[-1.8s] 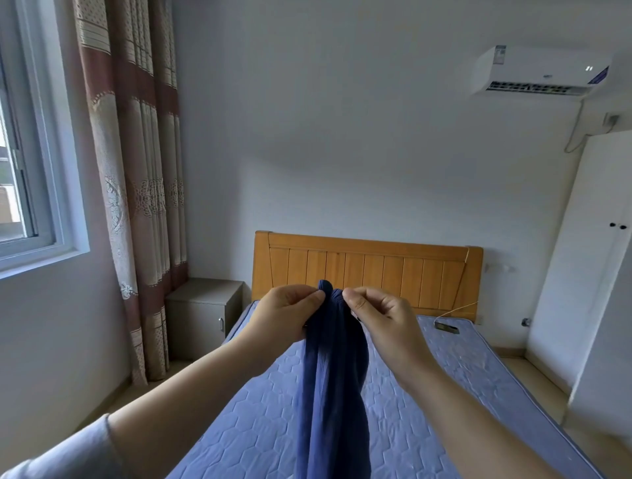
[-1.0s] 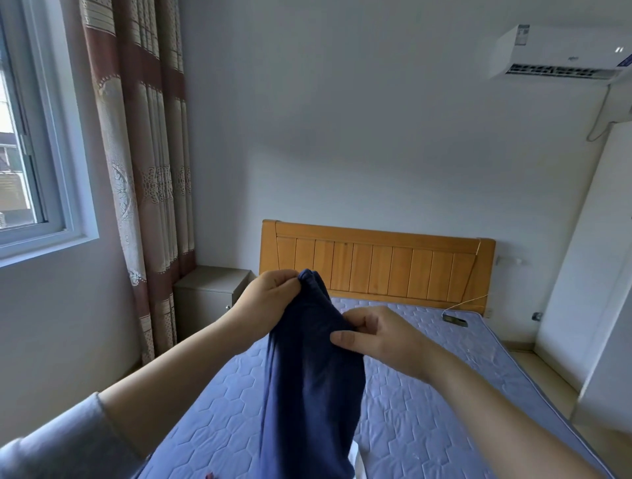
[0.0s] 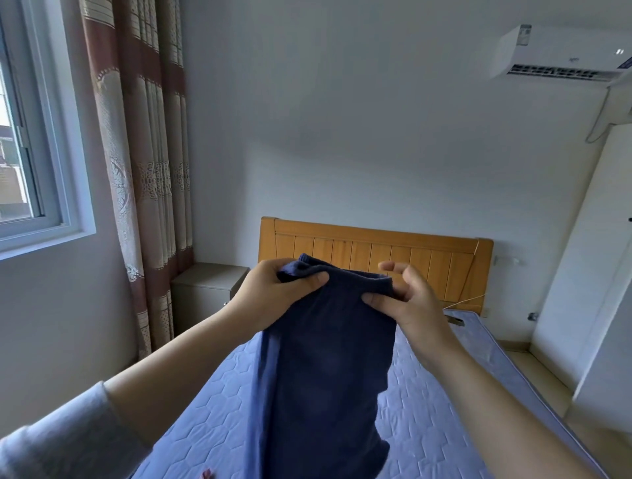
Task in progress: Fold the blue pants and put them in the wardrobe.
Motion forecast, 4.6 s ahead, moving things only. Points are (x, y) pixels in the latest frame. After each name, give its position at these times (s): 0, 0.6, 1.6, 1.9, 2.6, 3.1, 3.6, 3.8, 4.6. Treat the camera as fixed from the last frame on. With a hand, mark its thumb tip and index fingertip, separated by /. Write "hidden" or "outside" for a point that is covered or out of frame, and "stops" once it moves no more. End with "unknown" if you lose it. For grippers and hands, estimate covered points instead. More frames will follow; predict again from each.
blue pants: (323, 375) (325, 399) (269, 390) (275, 383) (291, 408) (402, 422) outside outside outside
left hand: (325, 274)/(316, 280) (313, 328)/(313, 282) (309, 259)/(297, 267) (307, 250)/(295, 255) (302, 262)/(292, 270) (310, 334)/(299, 347) (400, 422)/(391, 440) (362, 455)/(352, 471) outside
right hand: (363, 294)/(374, 271) (329, 296)/(329, 279) (340, 377)/(341, 392) (325, 385)/(324, 405) (364, 392)/(360, 403) (509, 388)/(501, 403) outside outside outside

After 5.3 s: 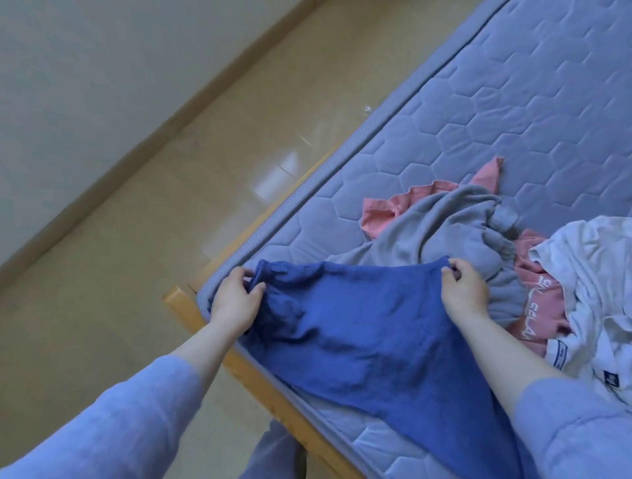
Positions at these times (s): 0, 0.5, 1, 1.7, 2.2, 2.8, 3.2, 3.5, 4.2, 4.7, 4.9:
blue pants: (390, 351) (391, 351) (391, 351) (391, 351) (395, 347) (413, 353) (465, 386) (481, 386) (509, 400) (562, 447) (567, 447)
left hand: (261, 281)/(256, 276) (322, 317)/(322, 310) (479, 417)/(487, 421) (519, 426)/(518, 419) (502, 412)/(512, 418) (522, 412)/(519, 415) (561, 410)/(559, 410) (575, 382)/(573, 382) outside/(625, 414) outside outside
right hand: (448, 269)/(444, 268) (480, 309)/(486, 287) (615, 478)/(609, 456) outside outside outside outside outside (631, 478)/(629, 476) outside outside

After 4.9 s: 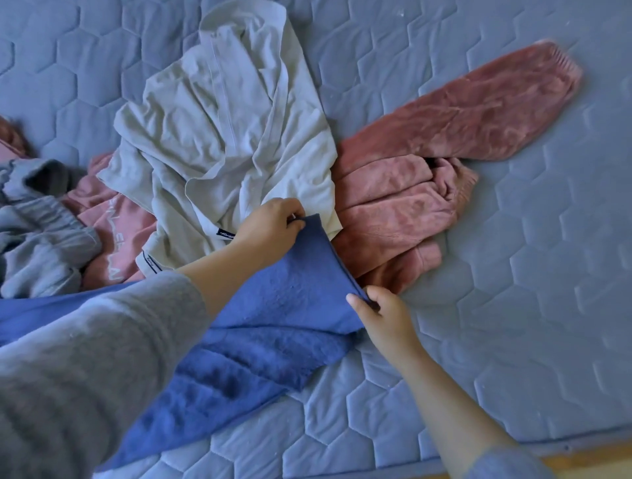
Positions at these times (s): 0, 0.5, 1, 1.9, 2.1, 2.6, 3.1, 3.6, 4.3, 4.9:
blue pants: (217, 341) (233, 338) (180, 339) (168, 353) (162, 355) (175, 362) (217, 350) (228, 329) (194, 330) (194, 330)
left hand: (296, 216)/(298, 220) (303, 210)/(303, 210) (296, 277)/(293, 272) (295, 352)/(285, 368) (293, 357)/(293, 361) (311, 269)/(306, 269) (302, 212)/(298, 223) (300, 206)/(296, 219) (273, 227)/(273, 218) (48, 393)/(53, 387)
right hand: (351, 296)/(371, 314) (361, 305)/(365, 313) (362, 333)/(365, 329) (351, 344)/(358, 333) (358, 346)/(363, 351) (361, 350)/(367, 373) (360, 310)/(356, 324) (359, 299)/(356, 310) (330, 310)/(332, 322) (154, 392)/(145, 400)

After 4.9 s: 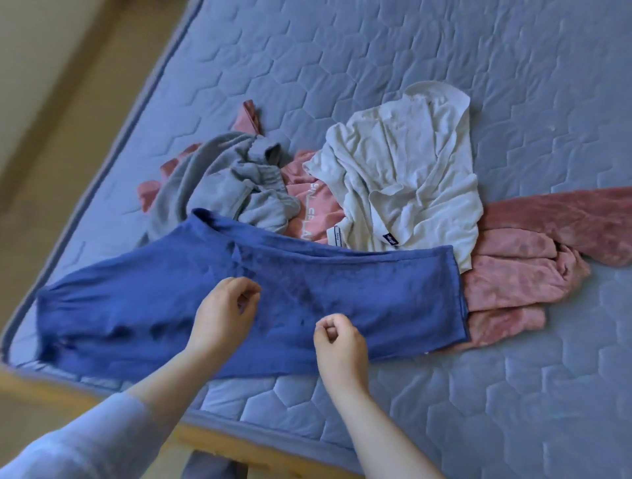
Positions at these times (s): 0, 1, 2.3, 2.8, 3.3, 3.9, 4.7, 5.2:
blue pants: (252, 301) (284, 302) (295, 298) (264, 302) (283, 303) (301, 293) stops
left hand: (253, 297)/(257, 294) (136, 294)/(139, 292) (64, 329)/(56, 330) (44, 333)/(29, 330) (165, 328)/(147, 326) (277, 304)/(278, 306) (271, 284)/(277, 285) (375, 273)/(379, 270)
right hand: (321, 328)/(315, 330) (208, 209)/(207, 213) (151, 289)/(177, 267) (158, 290)/(184, 271) (264, 315)/(276, 295) (327, 308)/(330, 297) (329, 305)/(337, 304) (439, 327)/(439, 324)

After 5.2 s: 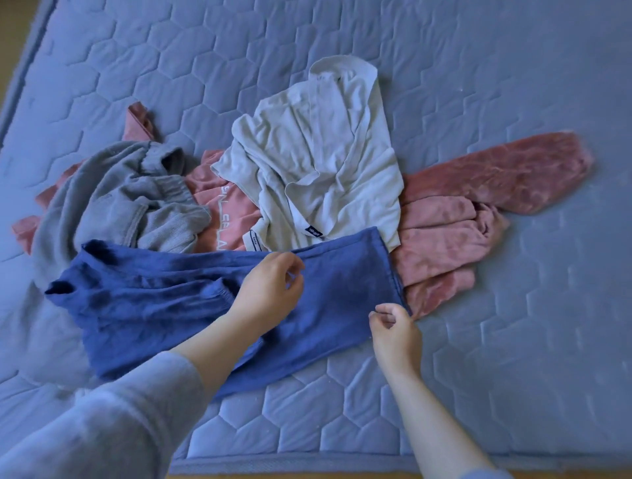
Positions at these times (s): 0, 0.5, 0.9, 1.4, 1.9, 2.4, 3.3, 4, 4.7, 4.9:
blue pants: (227, 308) (268, 305) (282, 306) (268, 307) (215, 326) (173, 332) (189, 322) (191, 322) (174, 341) (166, 341)
left hand: (297, 274)/(302, 270) (371, 249)/(362, 233) (372, 242)/(374, 235) (370, 244)/(371, 244) (296, 252)/(294, 248) (148, 274)/(149, 291) (106, 322)/(83, 319) (139, 332)/(110, 332) (60, 338)/(49, 357) outside
right hand: (375, 312)/(376, 308) (397, 308)/(408, 298) (399, 303)/(403, 294) (403, 313)/(418, 327) (336, 357)/(355, 366) (192, 394)/(218, 393) (127, 419)/(127, 400) (235, 319)/(256, 315) (236, 316)/(229, 322) (235, 300)/(230, 306)

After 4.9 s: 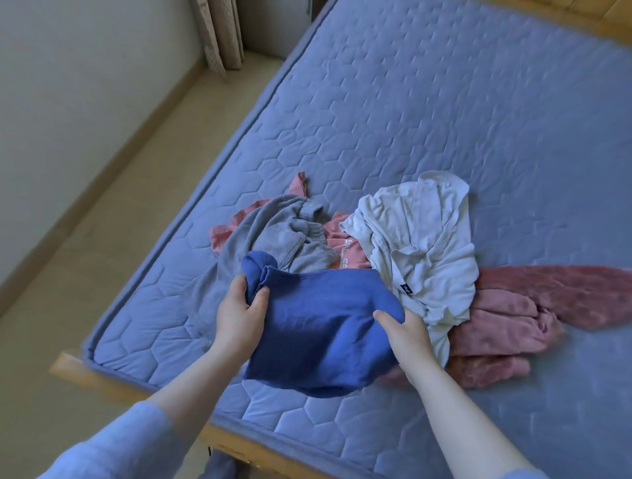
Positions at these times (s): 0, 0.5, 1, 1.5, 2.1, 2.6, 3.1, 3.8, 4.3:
blue pants: (321, 326) (421, 294) hidden hidden hidden hidden hidden hidden hidden
left hand: (262, 287)/(258, 296) (312, 161)/(311, 163) unknown
right hand: (376, 313)/(374, 315) (572, 265)/(549, 297) unknown

